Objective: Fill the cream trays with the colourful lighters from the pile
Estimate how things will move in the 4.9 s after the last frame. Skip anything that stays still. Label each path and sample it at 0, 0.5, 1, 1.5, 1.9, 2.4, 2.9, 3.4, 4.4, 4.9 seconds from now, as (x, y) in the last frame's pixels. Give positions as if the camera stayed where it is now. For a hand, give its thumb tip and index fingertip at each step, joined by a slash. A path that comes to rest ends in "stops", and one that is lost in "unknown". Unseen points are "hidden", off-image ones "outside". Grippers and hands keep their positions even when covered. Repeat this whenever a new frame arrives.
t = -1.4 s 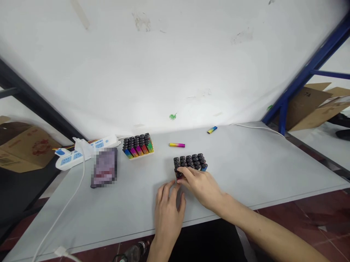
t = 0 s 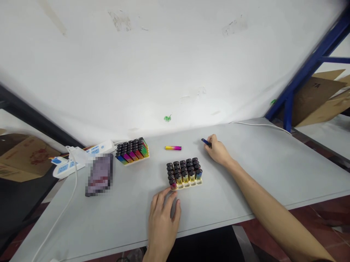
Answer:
blue and yellow lighter: (207, 143) (200, 146) (207, 148) (207, 149) (206, 149) (205, 154) (183, 183) (180, 183) stops
magenta and yellow lighter: (173, 148) (173, 148) (173, 148) (173, 148) (173, 148) (173, 148) (173, 148) (173, 148) (197, 148) (201, 147)
right hand: (205, 145)/(206, 141) (197, 146)/(197, 146) (206, 140)/(209, 153) (207, 140)/(209, 153) (205, 142)/(208, 154) (205, 149)/(206, 151) (185, 186)/(186, 179) (180, 174)/(185, 171) (195, 142)/(196, 144) (203, 143)/(199, 148)

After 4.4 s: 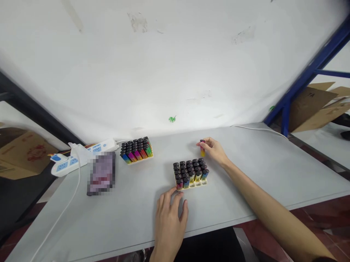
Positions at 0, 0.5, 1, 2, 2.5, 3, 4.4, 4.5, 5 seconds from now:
magenta and yellow lighter: (202, 148) (207, 148) (211, 147) (215, 151) (214, 151) (217, 153) (195, 181) stops
right hand: (200, 143)/(201, 144) (209, 144)/(204, 149) (210, 142)/(204, 150) (214, 141)/(215, 156) (215, 142)/(213, 156) (215, 148)/(217, 153) (200, 181)/(204, 172) (209, 178)/(211, 169) (216, 179)/(215, 171)

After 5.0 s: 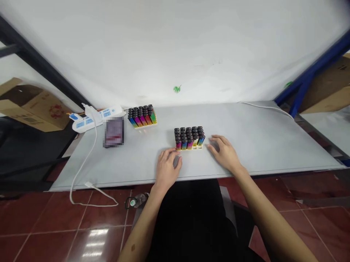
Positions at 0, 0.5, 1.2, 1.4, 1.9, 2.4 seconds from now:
magenta and yellow lighter: (179, 145) (178, 146) (140, 141) (138, 137) (139, 130) (139, 123)
blue and yellow lighter: (184, 144) (184, 145) (146, 138) (143, 135) (144, 128) (145, 122)
magenta and yellow lighter: (190, 143) (190, 144) (151, 136) (148, 133) (149, 126) (150, 121)
cream tray partly filled with lighters: (190, 139) (190, 139) (148, 132) (146, 129) (147, 123) (148, 118)
left hand: (179, 158)/(181, 154) (186, 152)/(175, 128) (151, 143)/(134, 128) (148, 139)/(124, 124) (149, 133)/(134, 116) unknown

